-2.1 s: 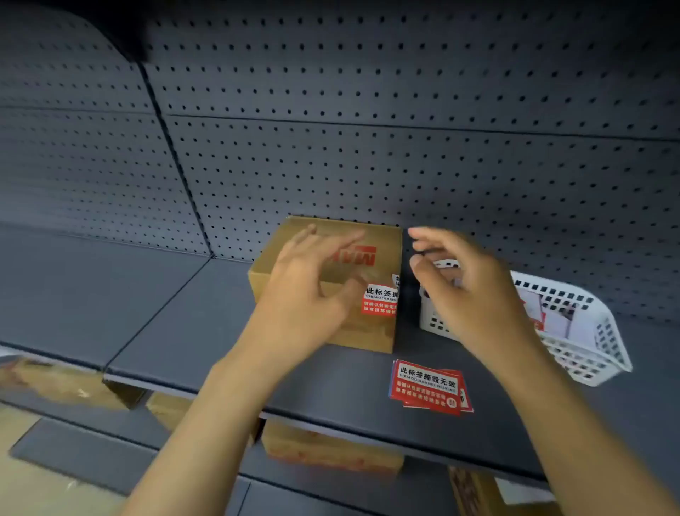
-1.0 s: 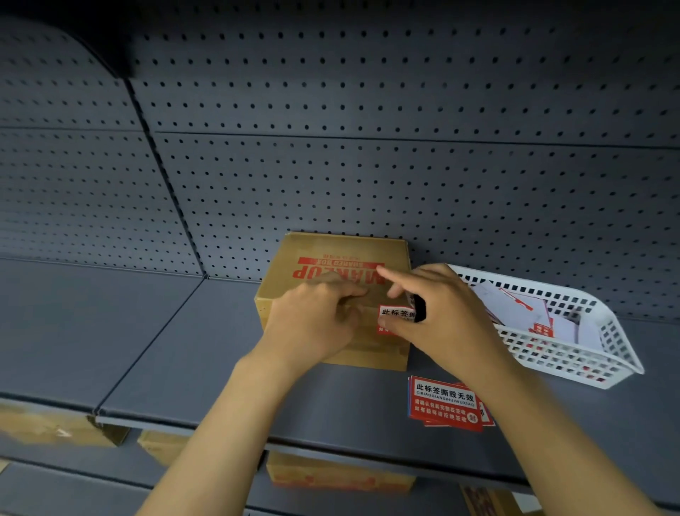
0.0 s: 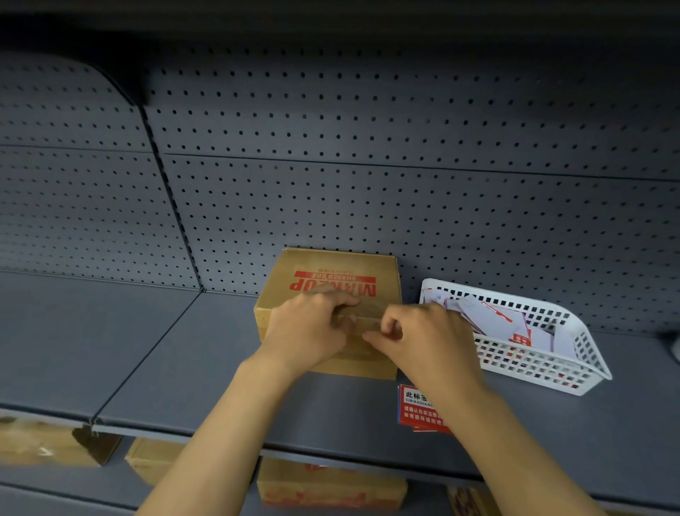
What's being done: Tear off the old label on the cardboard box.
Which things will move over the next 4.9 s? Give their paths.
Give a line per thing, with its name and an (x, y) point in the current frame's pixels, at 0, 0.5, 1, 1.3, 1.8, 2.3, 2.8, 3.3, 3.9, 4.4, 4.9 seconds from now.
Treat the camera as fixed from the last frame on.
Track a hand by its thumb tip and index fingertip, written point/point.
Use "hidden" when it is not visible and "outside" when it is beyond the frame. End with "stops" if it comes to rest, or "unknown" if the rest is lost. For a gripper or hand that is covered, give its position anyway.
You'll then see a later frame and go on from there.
old red and white label: (387, 335) (390, 333) (392, 334) (397, 334) (407, 339) (419, 338) (412, 344) (412, 341) (408, 346) (401, 360) (421, 341)
left hand: (353, 312)/(359, 295) (352, 311)/(358, 295) (352, 310)/(359, 295) (376, 312)/(359, 294) (384, 328)/(355, 299) (384, 328)/(355, 302) (385, 325)/(357, 298) (385, 323)/(357, 297) (385, 323)/(357, 296) (384, 325)/(357, 295) (404, 307)/(404, 296)
right hand: (363, 329)/(385, 333) (389, 340)/(400, 329) (386, 335)/(406, 346) (385, 333)/(407, 363) (404, 341)/(428, 365) (404, 356)/(414, 347) (399, 304)/(417, 324) (424, 305)/(408, 317) (423, 327)/(417, 324) (435, 355)/(437, 355) (427, 333)/(457, 357)

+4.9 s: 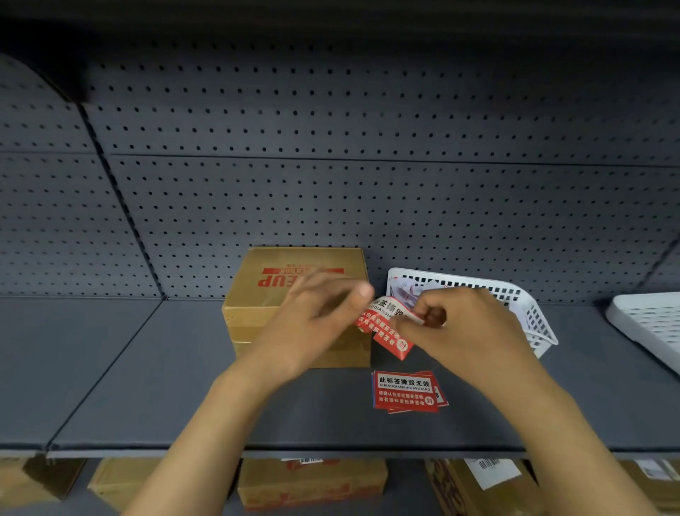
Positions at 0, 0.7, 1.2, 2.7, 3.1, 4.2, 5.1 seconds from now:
old red and white label: (389, 325) (403, 287) (398, 263) (472, 282) (469, 285) (485, 306) (485, 306)
left hand: (370, 292)/(370, 283) (382, 278)/(395, 277) (388, 272)/(411, 261) (463, 260)/(458, 266) (410, 246)/(413, 251) (366, 285)/(366, 283) (375, 307)/(377, 298)
right hand: (394, 316)/(423, 336) (429, 270)/(452, 261) (403, 271)/(402, 244) (488, 266)/(487, 271) (486, 273)/(468, 261) (365, 325)/(373, 335) (389, 321)/(386, 324)

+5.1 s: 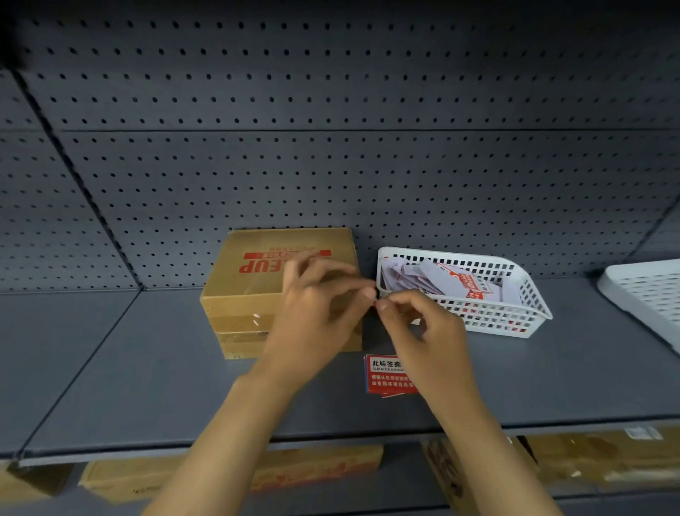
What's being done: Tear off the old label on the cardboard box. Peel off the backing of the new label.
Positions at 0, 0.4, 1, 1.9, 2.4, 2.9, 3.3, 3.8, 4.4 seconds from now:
new red and white label: (389, 375) (389, 375) (389, 375) (389, 375) (399, 364) (445, 321) (432, 286) (453, 312) (439, 316)
left hand: (365, 291)/(367, 280) (398, 279)/(403, 276) (360, 236)/(370, 232) (354, 378)/(367, 359) (371, 355)/(366, 330) (419, 317)/(423, 314) (432, 306)/(435, 306) (441, 313)/(453, 310) (433, 306)/(442, 305)
right hand: (380, 305)/(378, 308) (457, 266)/(452, 280) (460, 253)/(453, 264) (375, 378)/(376, 343) (392, 350)/(391, 344) (429, 300)/(434, 294) (432, 306)/(424, 295) (453, 315)/(447, 292) (444, 310)/(440, 299)

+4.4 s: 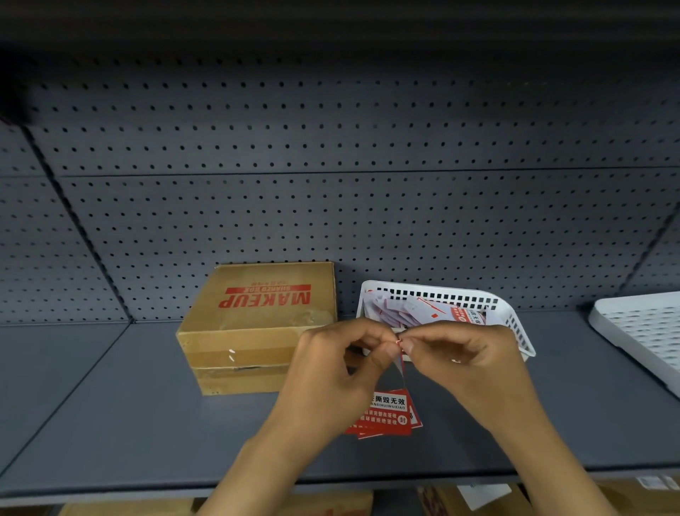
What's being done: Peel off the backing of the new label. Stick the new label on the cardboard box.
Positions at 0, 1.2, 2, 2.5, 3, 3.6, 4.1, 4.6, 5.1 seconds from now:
new red and white label: (399, 355) (472, 314) (536, 289) (507, 284) (408, 298) (255, 337) (248, 365) stops
left hand: (395, 345)/(402, 345) (386, 302)/(394, 312) (409, 272)/(413, 289) (497, 292)/(497, 279) (383, 290)/(399, 282) (220, 327)/(225, 320) (222, 358)/(219, 362) (223, 358)/(216, 371) (224, 357)/(215, 373)
right hand: (406, 349)/(399, 339) (505, 305)/(493, 307) (568, 287)/(559, 291) (525, 281)/(512, 282) (428, 279)/(427, 282) (277, 327)/(285, 331) (265, 354)/(274, 359) stops

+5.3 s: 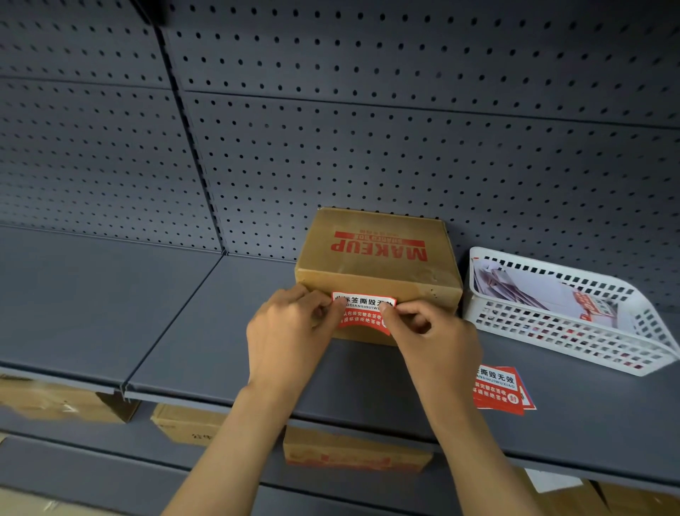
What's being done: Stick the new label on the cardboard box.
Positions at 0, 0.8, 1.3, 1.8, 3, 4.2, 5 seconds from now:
left hand: (340, 302)/(324, 317) (340, 299)/(330, 266) (353, 313)/(328, 266) (351, 324)/(327, 265) (337, 325)/(324, 264) (363, 299)/(331, 266) (334, 324)/(325, 266)
right hand: (384, 305)/(394, 313) (383, 303)/(417, 335) (363, 308)/(402, 337) (361, 320)/(405, 350) (374, 329)/(413, 351) (369, 307)/(404, 329) (381, 324)/(417, 351)

